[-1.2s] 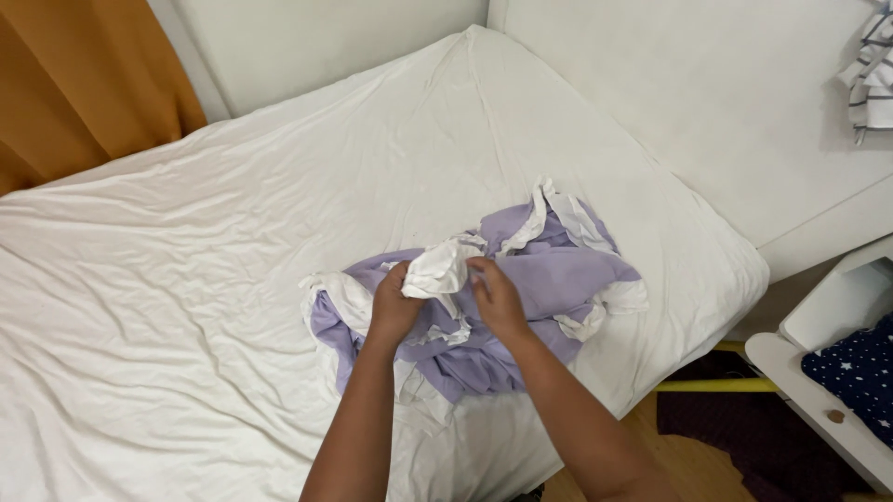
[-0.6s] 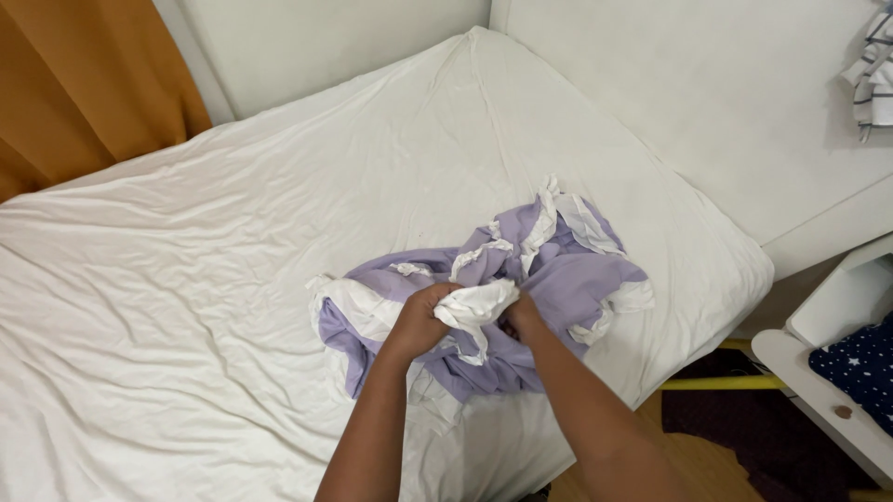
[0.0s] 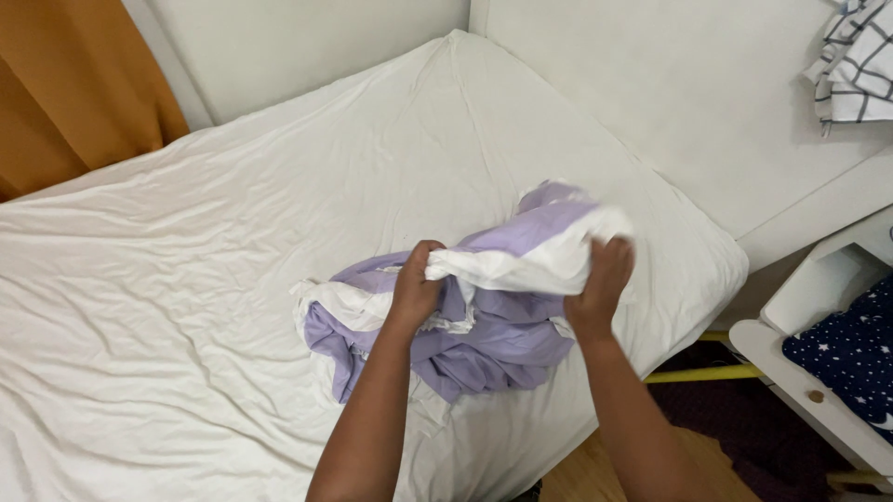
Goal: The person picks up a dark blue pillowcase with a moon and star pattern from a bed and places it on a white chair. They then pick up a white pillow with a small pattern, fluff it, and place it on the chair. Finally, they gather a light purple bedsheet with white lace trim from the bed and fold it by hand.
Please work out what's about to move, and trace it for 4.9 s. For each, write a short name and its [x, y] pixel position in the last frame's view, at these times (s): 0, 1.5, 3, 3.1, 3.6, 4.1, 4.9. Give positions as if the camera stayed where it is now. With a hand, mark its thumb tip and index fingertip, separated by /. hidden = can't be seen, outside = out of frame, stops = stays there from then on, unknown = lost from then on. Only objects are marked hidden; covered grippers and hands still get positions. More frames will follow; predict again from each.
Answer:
light purple bedsheet with white lace trim: [474, 296] [471, 307] [469, 308] [468, 311] [458, 308] stops
left hand: [443, 270]/[445, 250] [442, 279]/[436, 297] [361, 290]/[355, 281] [364, 289]/[367, 282] [375, 297]/[383, 284] [366, 313]/[368, 309] [470, 336]/[469, 327]
right hand: [570, 268]/[594, 239] [513, 303]/[515, 295] [624, 332]/[616, 322] [595, 317]/[587, 306] [490, 332]/[491, 316] [555, 271]/[557, 263] [481, 339]/[495, 309]

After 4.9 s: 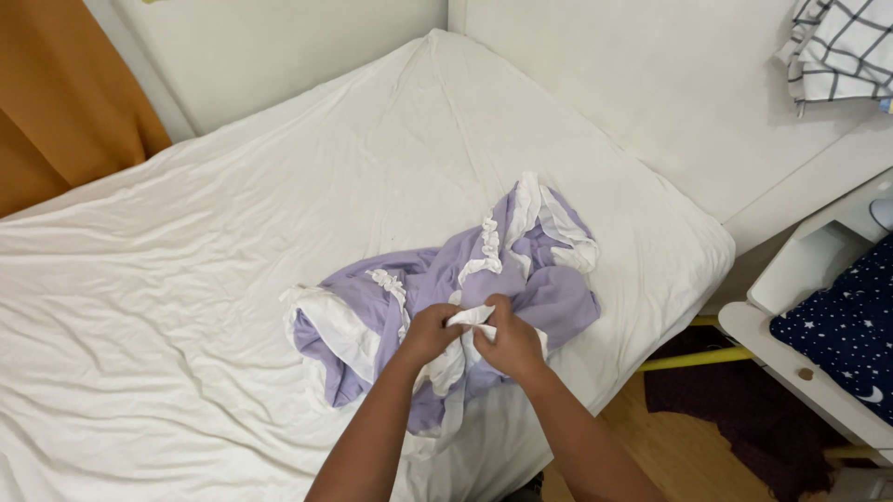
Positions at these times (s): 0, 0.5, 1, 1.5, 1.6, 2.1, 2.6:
light purple bedsheet with white lace trim: [452, 301] [452, 307] [453, 308] [453, 314] [454, 317] [452, 324] [440, 314]
left hand: [465, 329]/[464, 319] [466, 304]/[474, 293] [486, 336]/[478, 277] [473, 252]/[467, 237] [484, 246]/[483, 236] [459, 273]/[477, 243] [505, 309]/[508, 276]
right hand: [477, 331]/[490, 301] [499, 301]/[514, 276] [521, 271]/[520, 259] [493, 312]/[513, 301] [488, 317]/[513, 297] [552, 266]/[544, 263] [484, 286]/[501, 286]

